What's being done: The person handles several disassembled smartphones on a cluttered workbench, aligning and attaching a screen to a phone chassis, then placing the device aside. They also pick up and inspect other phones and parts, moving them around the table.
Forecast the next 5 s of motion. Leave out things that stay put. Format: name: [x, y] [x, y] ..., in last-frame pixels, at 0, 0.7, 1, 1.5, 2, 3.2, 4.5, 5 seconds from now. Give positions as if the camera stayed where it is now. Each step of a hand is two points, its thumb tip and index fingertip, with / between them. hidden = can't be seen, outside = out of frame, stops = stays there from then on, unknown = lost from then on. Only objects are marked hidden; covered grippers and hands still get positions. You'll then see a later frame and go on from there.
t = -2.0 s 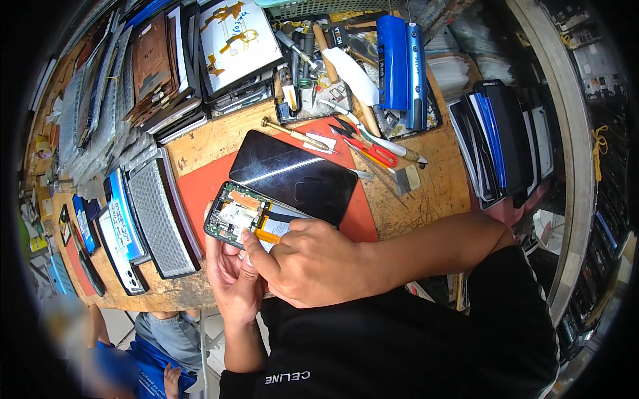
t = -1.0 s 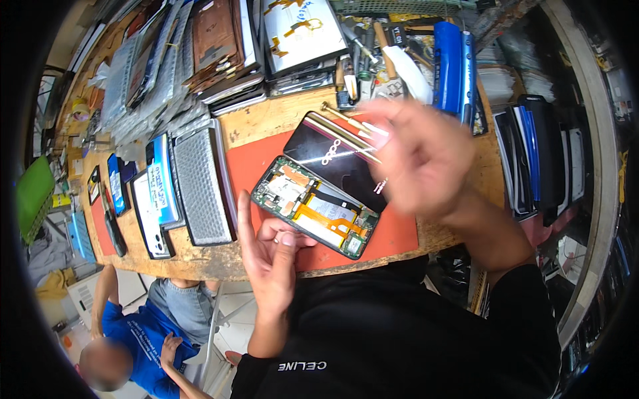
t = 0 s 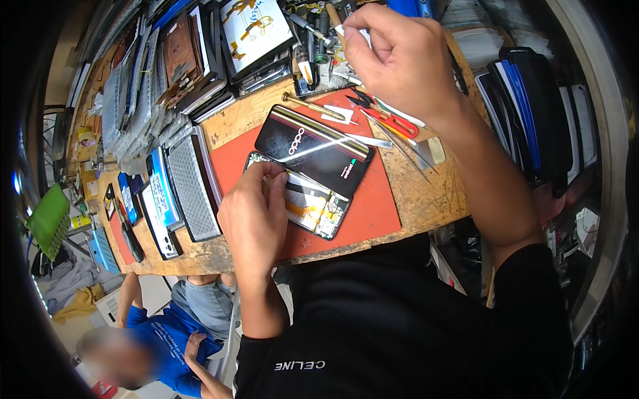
black phone screen panel with flex cable: [315, 150] [315, 150] [315, 150] [315, 150] [315, 150] [328, 93] [326, 101] [185, 139]
left hand: [277, 179]/[272, 178] [278, 175]/[272, 177] [286, 179]/[282, 177] [311, 209]/[337, 186] [295, 158]/[285, 139] [204, 99]/[193, 116] [229, 233]/[227, 237] [132, 229]/[140, 236]
right hand: [349, 37]/[355, 38] [345, 37]/[350, 40] [344, 40]/[349, 41] [337, 45]/[344, 44] [324, 77]/[332, 69] [349, 90]/[344, 85] [373, 191]/[363, 167] [245, 181]/[254, 184]

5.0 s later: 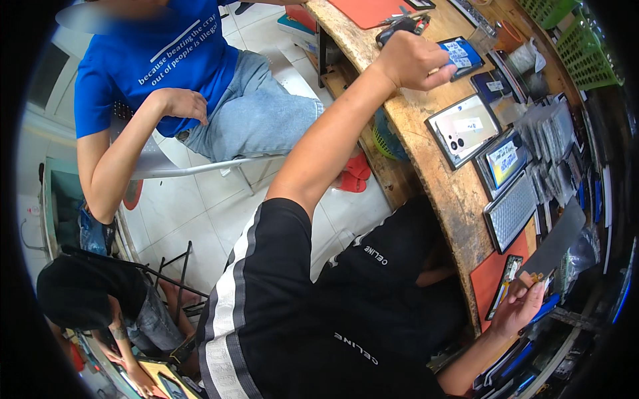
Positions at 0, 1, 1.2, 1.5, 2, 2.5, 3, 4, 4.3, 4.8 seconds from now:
black phone screen panel with flex cable: [555, 242] [542, 261] [542, 271] [544, 283] [543, 272] [541, 289] [536, 305] [521, 276] [512, 274] [508, 276]
left hand: [452, 68]/[429, 66] [426, 50]/[418, 53] [363, 46]/[360, 65] [312, 149]/[319, 168] [267, 153]/[274, 175] [443, 97]/[429, 102] [473, 109]/[455, 115] [329, 262]/[321, 250] [317, 282]/[310, 274] [316, 275]/[308, 267]
right hand: [538, 285]/[530, 283] [524, 303]/[521, 294] [521, 312]/[517, 302] [525, 320]/[522, 311] [525, 314]/[522, 303] [525, 327]/[520, 321] [518, 339]/[513, 333] [509, 316]/[500, 311] [502, 313]/[492, 309] [499, 314]/[490, 308]

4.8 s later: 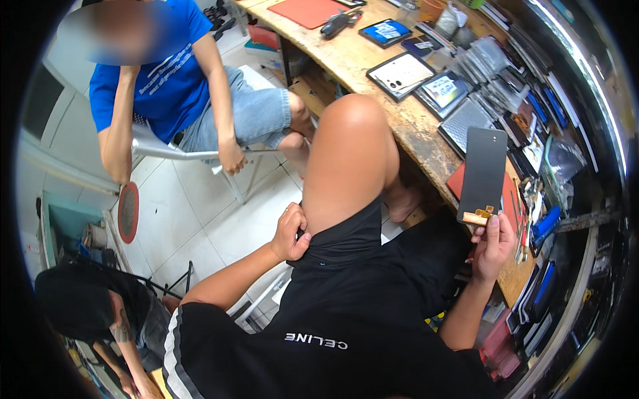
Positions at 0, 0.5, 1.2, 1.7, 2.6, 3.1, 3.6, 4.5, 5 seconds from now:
black phone screen panel with flex cable: [484, 176] [407, 179] [334, 164] [325, 165] [322, 166] [320, 172] [320, 169] [318, 164] [324, 159]
left hand: [309, 234]/[300, 227] [324, 212]/[319, 208] [318, 212]/[314, 210] [322, 211]/[317, 209] [322, 205]/[319, 203] stops
right hand: [495, 217]/[484, 216] [437, 214]/[439, 206] [376, 177]/[365, 165] [363, 179]/[356, 167] [354, 189]/[349, 175] [350, 197]/[346, 178] [351, 193]/[346, 175] [353, 187]/[349, 178] [359, 181]/[348, 167]

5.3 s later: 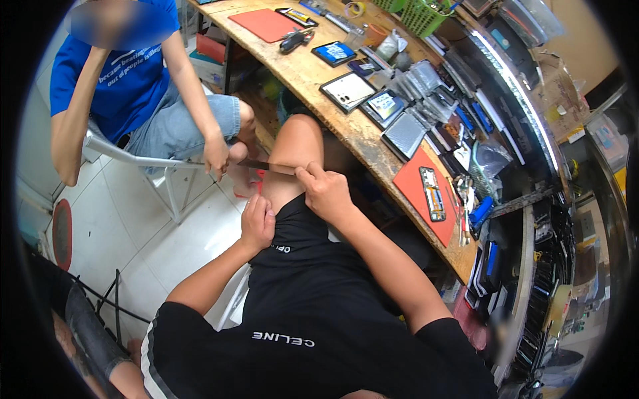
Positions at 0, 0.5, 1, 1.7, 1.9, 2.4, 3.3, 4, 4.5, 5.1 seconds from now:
black phone screen panel with flex cable: [272, 167] [291, 177] [271, 175] [272, 174] [272, 174] [274, 172] [291, 136] [278, 133] [282, 168] [271, 219]
left hand: [272, 212]/[268, 211] [281, 168]/[297, 163] [282, 127]/[305, 121] [310, 168]/[327, 159] [323, 255]/[336, 254] [314, 256]/[317, 250] [316, 256]/[318, 250] [316, 257]/[321, 250] [315, 260]/[319, 251] [323, 260]/[313, 256]
right hand: [309, 185]/[300, 174] [307, 197]/[301, 184] [305, 197]/[298, 183] [305, 199]/[298, 186] [306, 195]/[300, 181] [311, 191]/[302, 179] [323, 153]/[317, 145] [321, 151]/[317, 146] [315, 179]/[311, 172] [311, 235]/[310, 230]

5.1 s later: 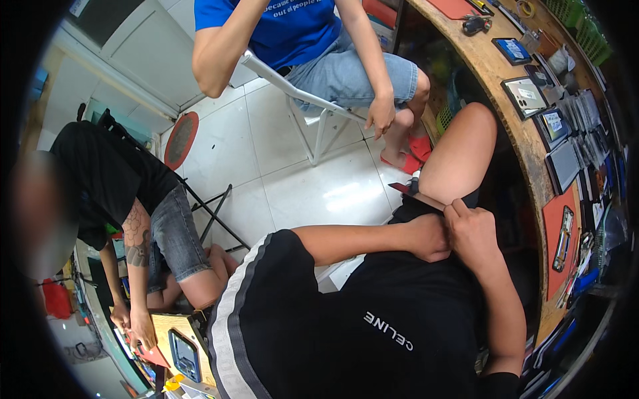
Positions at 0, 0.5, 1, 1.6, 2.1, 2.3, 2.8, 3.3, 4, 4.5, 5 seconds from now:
black phone screen panel with flex cable: [419, 197] [414, 195] [414, 193] [412, 191] [409, 188] [430, 182] [470, 150] [477, 112] [450, 141] [449, 139] [453, 148]
left hand: [444, 257]/[436, 249] [439, 254]/[437, 246] [439, 255]/[438, 245] [437, 253]/[440, 246] [432, 256]/[434, 249] [436, 251]/[449, 245] stops
right hand: [450, 229]/[452, 223] [443, 226]/[445, 221] [441, 225]/[444, 220] [441, 222]/[444, 217] [436, 222]/[439, 215] [451, 202]/[454, 197] [504, 168]/[504, 163] [496, 133]/[499, 132] [479, 161]/[478, 158] [477, 162]/[476, 158] [477, 172]/[475, 163]

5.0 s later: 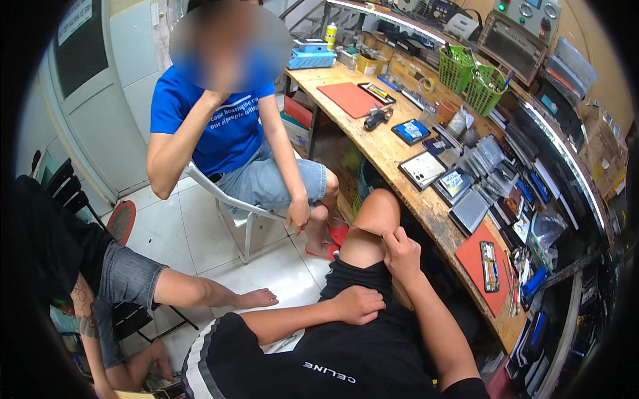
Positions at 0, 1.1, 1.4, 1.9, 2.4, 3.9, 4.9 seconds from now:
black phone screen panel with flex cable: [363, 230] [361, 231] [380, 234] [381, 237] [423, 271] outside hidden
left hand: [375, 316]/[379, 309] [374, 315]/[379, 310] [374, 317]/[380, 311] [375, 317]/[382, 311] [375, 315]/[384, 309] [442, 314]/[440, 318] [438, 318]/[435, 322]
right hand: [388, 244]/[384, 237] [390, 240]/[388, 233] [411, 242]/[410, 238] [411, 251]/[409, 247] [443, 293]/[444, 288] outside outside

